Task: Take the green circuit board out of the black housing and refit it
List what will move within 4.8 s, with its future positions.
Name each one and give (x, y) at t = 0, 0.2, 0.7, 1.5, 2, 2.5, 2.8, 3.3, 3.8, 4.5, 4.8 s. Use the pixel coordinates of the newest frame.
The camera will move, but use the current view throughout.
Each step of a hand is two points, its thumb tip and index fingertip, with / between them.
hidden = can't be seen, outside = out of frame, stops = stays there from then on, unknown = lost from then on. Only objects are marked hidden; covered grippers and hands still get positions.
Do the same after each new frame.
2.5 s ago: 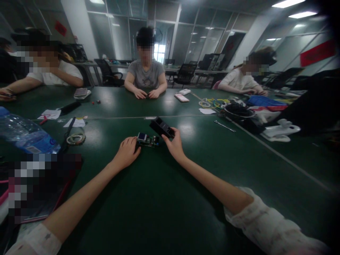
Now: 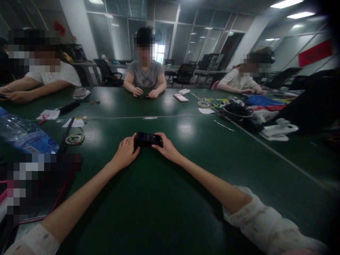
black rectangular housing: (149, 140) (149, 139) (149, 139) (149, 141) (149, 140) (149, 138) (153, 132) (162, 132) (161, 132) (161, 132) (158, 128)
right hand: (154, 146)/(155, 135) (154, 146)/(155, 135) (153, 146)/(155, 133) (153, 146)/(155, 135) (153, 146)/(155, 135) (153, 145)/(156, 135) (156, 139)/(161, 130) (163, 137)/(169, 130) (163, 138)/(169, 129) (163, 137)/(168, 129) (161, 136)/(166, 126)

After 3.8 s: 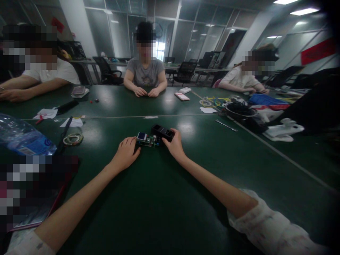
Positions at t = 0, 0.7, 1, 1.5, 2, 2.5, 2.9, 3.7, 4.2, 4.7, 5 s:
black rectangular housing: (163, 132) (163, 132) (159, 128) (151, 134) (149, 136) (149, 139) stops
left hand: (140, 148)/(139, 139) (140, 148)/(139, 139) (140, 148)/(139, 139) (140, 148)/(138, 137) (140, 148)/(135, 131) (140, 148)/(136, 131) stops
right hand: (164, 138)/(170, 129) (165, 138)/(169, 129) (162, 136)/(168, 126) (157, 141)/(160, 130) (155, 144)/(158, 132) (153, 147)/(156, 134) (158, 139)/(157, 134) (153, 148)/(155, 136) stops

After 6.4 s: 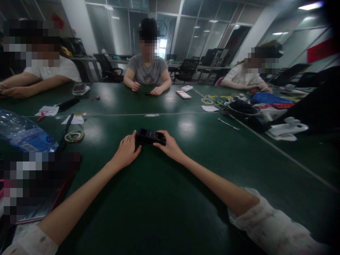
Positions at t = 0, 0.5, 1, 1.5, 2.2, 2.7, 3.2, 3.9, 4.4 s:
black rectangular housing: (151, 137) (163, 126) (161, 132) (160, 132) (159, 132) (162, 126) (149, 138) stops
right hand: (155, 144)/(157, 133) (164, 135)/(170, 125) (163, 138)/(168, 128) (163, 138)/(167, 128) (162, 140)/(165, 128) (164, 135)/(170, 123) (155, 145)/(155, 132) stops

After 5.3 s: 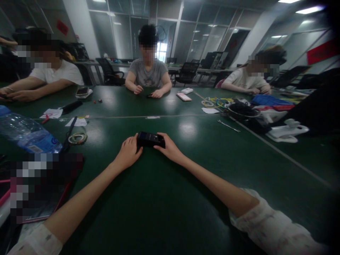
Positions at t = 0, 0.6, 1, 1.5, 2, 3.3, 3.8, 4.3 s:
black rectangular housing: (151, 140) (164, 128) (164, 133) (164, 133) (164, 133) (150, 139) stops
right hand: (156, 147)/(157, 134) (166, 136)/(172, 127) (166, 137)/(173, 127) (165, 137)/(172, 129) (167, 137)/(171, 129) (156, 147)/(155, 134) stops

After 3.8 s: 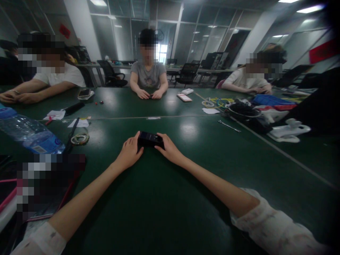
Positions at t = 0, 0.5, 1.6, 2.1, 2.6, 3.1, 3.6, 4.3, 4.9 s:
black rectangular housing: (151, 140) (151, 140) (151, 140) (152, 140) (152, 140) (155, 135) (156, 132) (168, 129) (166, 132)
left hand: (143, 148)/(140, 132) (143, 148)/(139, 131) (143, 148)/(140, 132) (143, 148)/(140, 131) (143, 147)/(138, 132) (143, 147)/(141, 136) (143, 148)/(143, 139) stops
right hand: (157, 147)/(157, 134) (156, 147)/(156, 134) (156, 147)/(156, 134) (156, 148)/(157, 134) (156, 147)/(157, 135) (160, 141)/(164, 130) (163, 139)/(169, 127) (174, 132)/(176, 126) (171, 136)/(172, 130)

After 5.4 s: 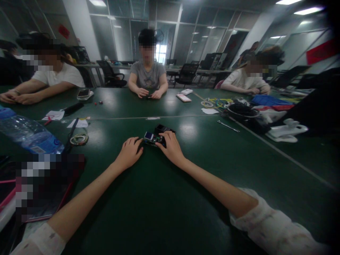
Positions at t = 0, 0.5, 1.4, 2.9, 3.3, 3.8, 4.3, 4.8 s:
black rectangular housing: (165, 131) (165, 131) (165, 131) (165, 132) (153, 133) (151, 138) stops
right hand: (157, 144)/(157, 134) (156, 147)/(154, 138) (156, 146)/(154, 137) (167, 137)/(171, 129) (160, 141)/(162, 129) (157, 145)/(157, 132) (155, 149)/(155, 136) (157, 148)/(156, 135)

